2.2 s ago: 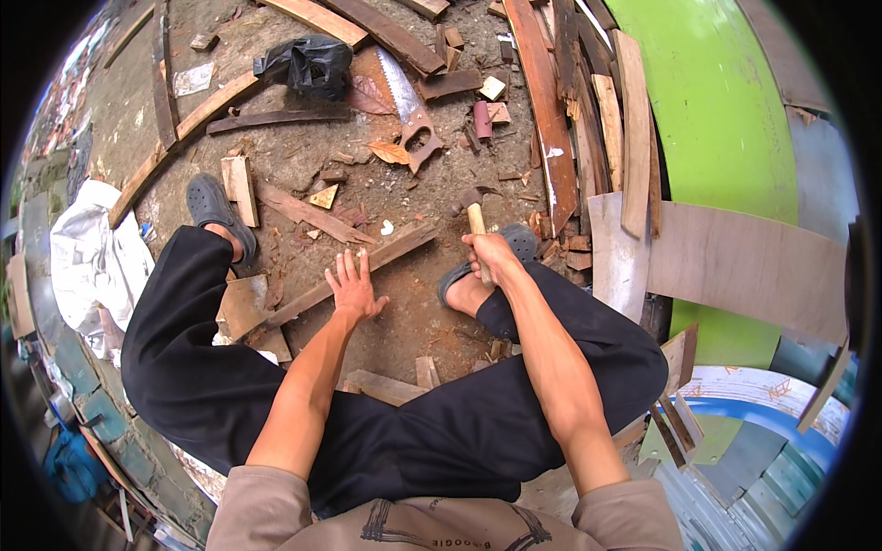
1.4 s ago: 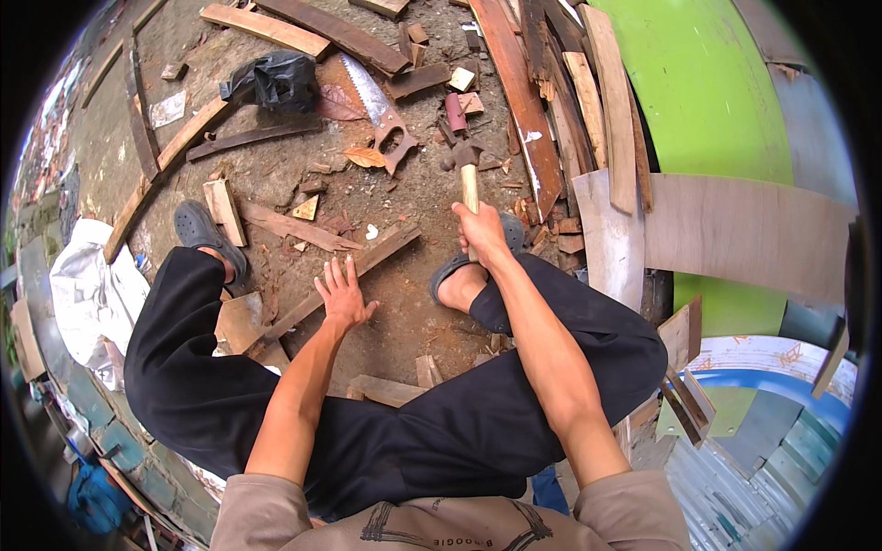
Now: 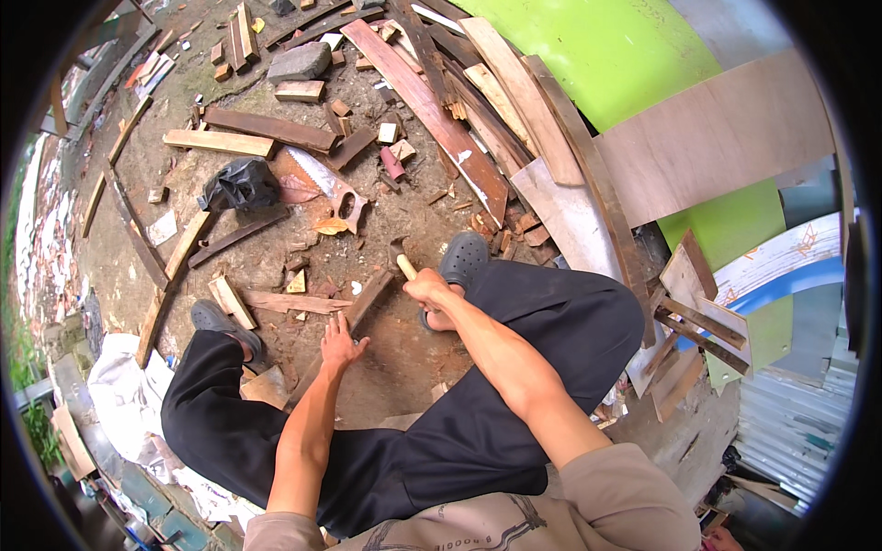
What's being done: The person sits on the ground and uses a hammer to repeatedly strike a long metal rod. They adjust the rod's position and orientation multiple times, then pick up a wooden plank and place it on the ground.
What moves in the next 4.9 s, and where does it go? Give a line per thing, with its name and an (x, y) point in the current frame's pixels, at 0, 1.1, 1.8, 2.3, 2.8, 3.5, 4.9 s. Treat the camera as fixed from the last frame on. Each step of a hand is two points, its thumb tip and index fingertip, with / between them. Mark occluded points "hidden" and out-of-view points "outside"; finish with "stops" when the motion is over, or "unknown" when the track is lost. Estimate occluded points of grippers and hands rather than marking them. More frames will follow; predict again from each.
claw hammer with wooden handle: (408, 269) (462, 267) (462, 267) (462, 267) (462, 267) hidden hidden
long wooden plank with white-streaked side: (598, 186) (598, 186) (573, 168) (528, 112) (282, 129) (262, 201) (169, 212)
long metal rod with brown side: (340, 331) (333, 322) hidden hidden (167, 432) stops
left hand: (368, 342)/(338, 312) (390, 296)/(374, 303) (420, 282)/(403, 287) (420, 271)/(409, 267) (371, 317)/(341, 265) (298, 374)/(285, 361) (179, 286)/(177, 291)
right hand: (411, 285)/(416, 295) (479, 252)/(489, 253) (602, 262)/(620, 253) (553, 172)/(564, 167) (264, 186)/(277, 186) (239, 237)/(254, 242) (179, 257)/(212, 256)

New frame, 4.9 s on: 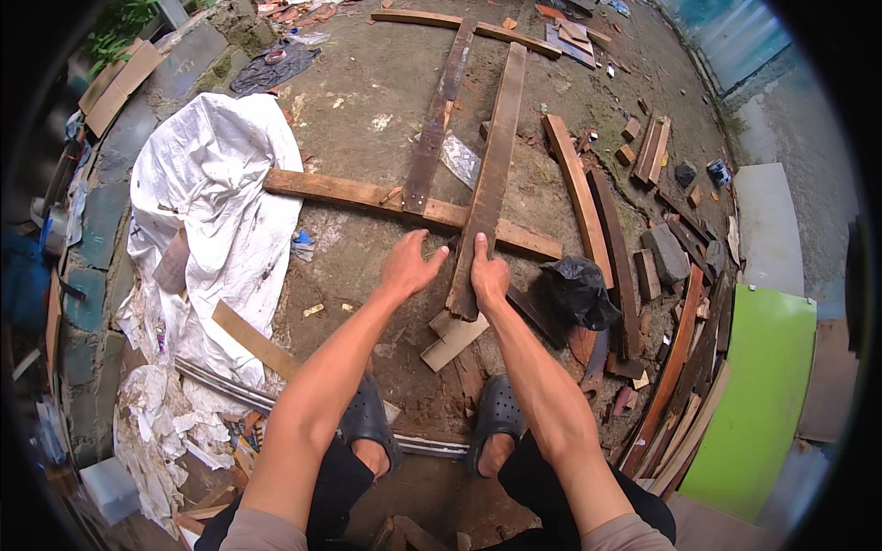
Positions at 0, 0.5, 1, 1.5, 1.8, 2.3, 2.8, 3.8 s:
long wooden plank with white-streaked side: (495, 165) (470, 109) (464, 109) stops
left hand: (444, 249)/(421, 232) (423, 231)/(412, 193) (430, 242)/(411, 191) (440, 239)/(410, 192) (437, 238)/(411, 191) (431, 239)/(418, 198) (428, 233)/(421, 202) (424, 232)/(418, 192)
right hand: (480, 234)/(484, 269) (463, 167)/(472, 196) (444, 186)/(462, 189) (443, 183)/(460, 184) (443, 180)/(460, 186) (451, 176)/(465, 184) (449, 209)/(471, 194) (442, 236)/(463, 194)

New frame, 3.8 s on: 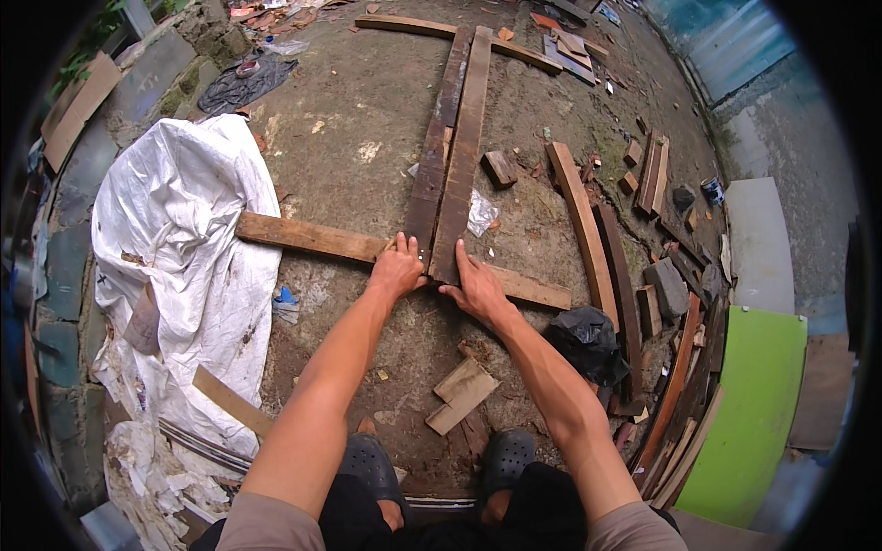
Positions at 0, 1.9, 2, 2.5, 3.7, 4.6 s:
long wooden plank with white-streaked side: (464, 145) (594, 317) (622, 334) (646, 409) outside outside
left hand: (420, 285)/(412, 238) (586, 305)/(588, 317) (606, 300)/(602, 308) (609, 363)/(612, 361) outside/(478, 540) outside
right hand: (441, 291)/(464, 242) (588, 479)/(639, 447) (586, 481)/(637, 445) outside/(624, 482) outside outside

